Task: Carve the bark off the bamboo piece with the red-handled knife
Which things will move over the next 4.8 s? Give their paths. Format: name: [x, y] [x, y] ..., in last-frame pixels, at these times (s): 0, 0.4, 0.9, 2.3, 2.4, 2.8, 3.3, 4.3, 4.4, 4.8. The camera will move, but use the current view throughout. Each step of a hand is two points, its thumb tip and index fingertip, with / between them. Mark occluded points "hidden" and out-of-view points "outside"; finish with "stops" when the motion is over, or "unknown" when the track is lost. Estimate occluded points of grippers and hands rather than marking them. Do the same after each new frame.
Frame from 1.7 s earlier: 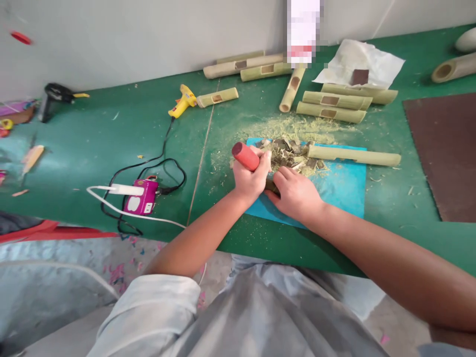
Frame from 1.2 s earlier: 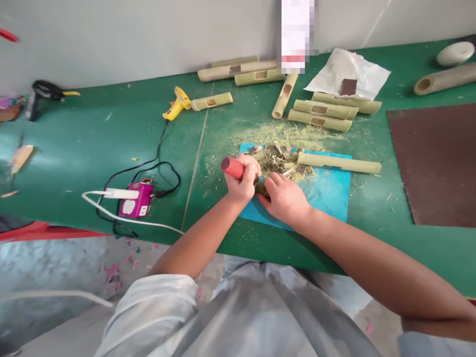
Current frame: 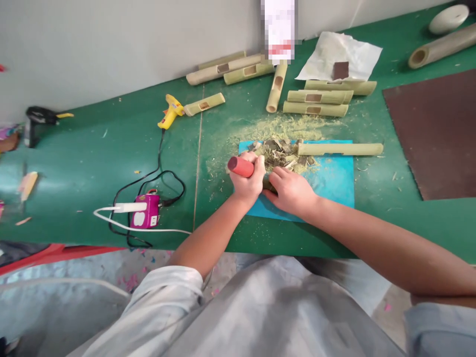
red-handled carving knife: [247, 170] [233, 164] [242, 163] [244, 171] [240, 171] [241, 169] [242, 171] [240, 167] stops
left hand: [263, 156]/[258, 170] [247, 148]/[245, 167] [256, 147]/[258, 167] [258, 157]/[256, 168] [254, 156]/[254, 167] [254, 155]/[254, 169] [256, 158]/[257, 167] [252, 149]/[255, 167] [251, 149]/[253, 167] [255, 148]/[255, 165]

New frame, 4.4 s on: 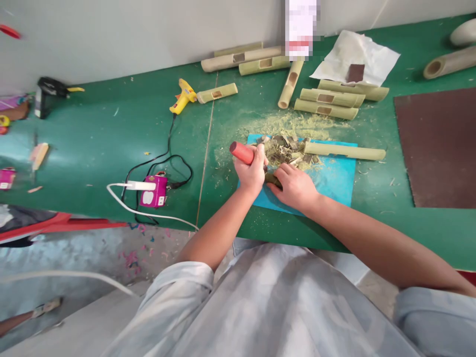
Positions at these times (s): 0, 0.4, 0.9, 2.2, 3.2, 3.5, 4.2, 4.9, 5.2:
left hand: [260, 143]/[260, 160] [265, 142]/[261, 159] [261, 143]/[261, 159] [269, 150]/[263, 162] [264, 140]/[262, 158] [264, 143]/[263, 159] [260, 139]/[257, 158] [268, 144]/[263, 158] [271, 149]/[264, 163]

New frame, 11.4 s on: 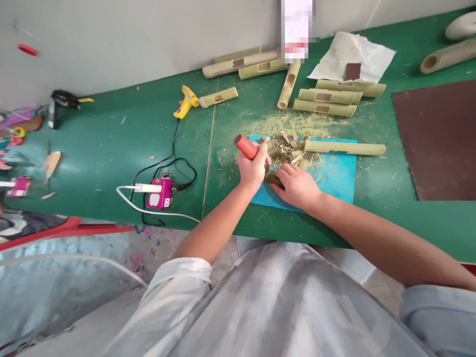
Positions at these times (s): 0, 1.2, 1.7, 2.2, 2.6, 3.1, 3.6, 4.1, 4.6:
left hand: [269, 143]/[263, 156] [270, 143]/[265, 159] [275, 146]/[268, 164] [272, 138]/[267, 159] [272, 141]/[267, 159] [270, 142]/[267, 159] [274, 146]/[266, 166] [271, 140]/[268, 159] [274, 150]/[267, 161]

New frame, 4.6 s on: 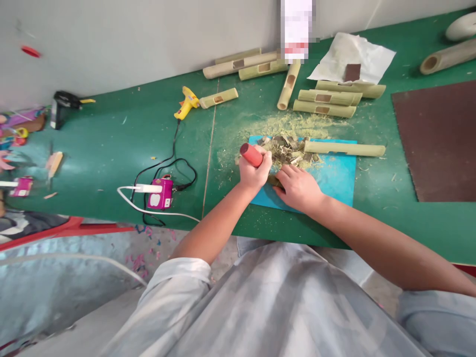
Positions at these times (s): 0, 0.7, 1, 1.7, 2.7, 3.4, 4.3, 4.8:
red-handled carving knife: [256, 160] [242, 161] [236, 157] [257, 172] [257, 171] [264, 158] stops
bamboo piece with dark bark: [274, 180] [273, 180] [277, 179] [283, 178] [279, 176] stops
left hand: [273, 151]/[266, 161] [251, 146]/[257, 163] [250, 149]/[262, 159] [278, 168]/[275, 171] [273, 164]/[271, 169] [278, 149]/[274, 162] stops

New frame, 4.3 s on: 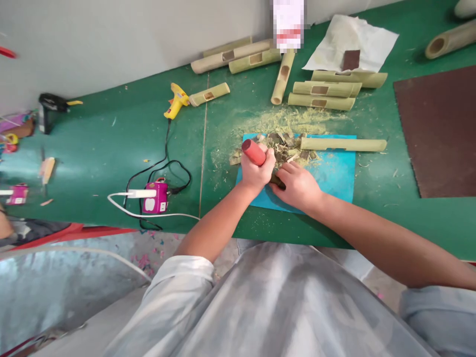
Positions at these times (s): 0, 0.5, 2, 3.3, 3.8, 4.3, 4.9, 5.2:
red-handled carving knife: [259, 159] [257, 156] [249, 157] [254, 183] [251, 182] [257, 194] [255, 186] [247, 173]
bamboo piece with dark bark: [275, 178] [274, 177] [275, 178] [279, 166] [281, 159] stops
left hand: [276, 147]/[266, 165] [273, 147]/[267, 163] [264, 145]/[260, 164] [273, 178]/[269, 170] [270, 179]/[271, 171] [279, 192]/[274, 178] [273, 176]/[273, 170] [263, 164]/[267, 159]
right hand: [275, 181]/[277, 182] [274, 182]/[276, 182] [274, 182]/[276, 181] [281, 173]/[283, 166] [284, 169]/[289, 163] stops

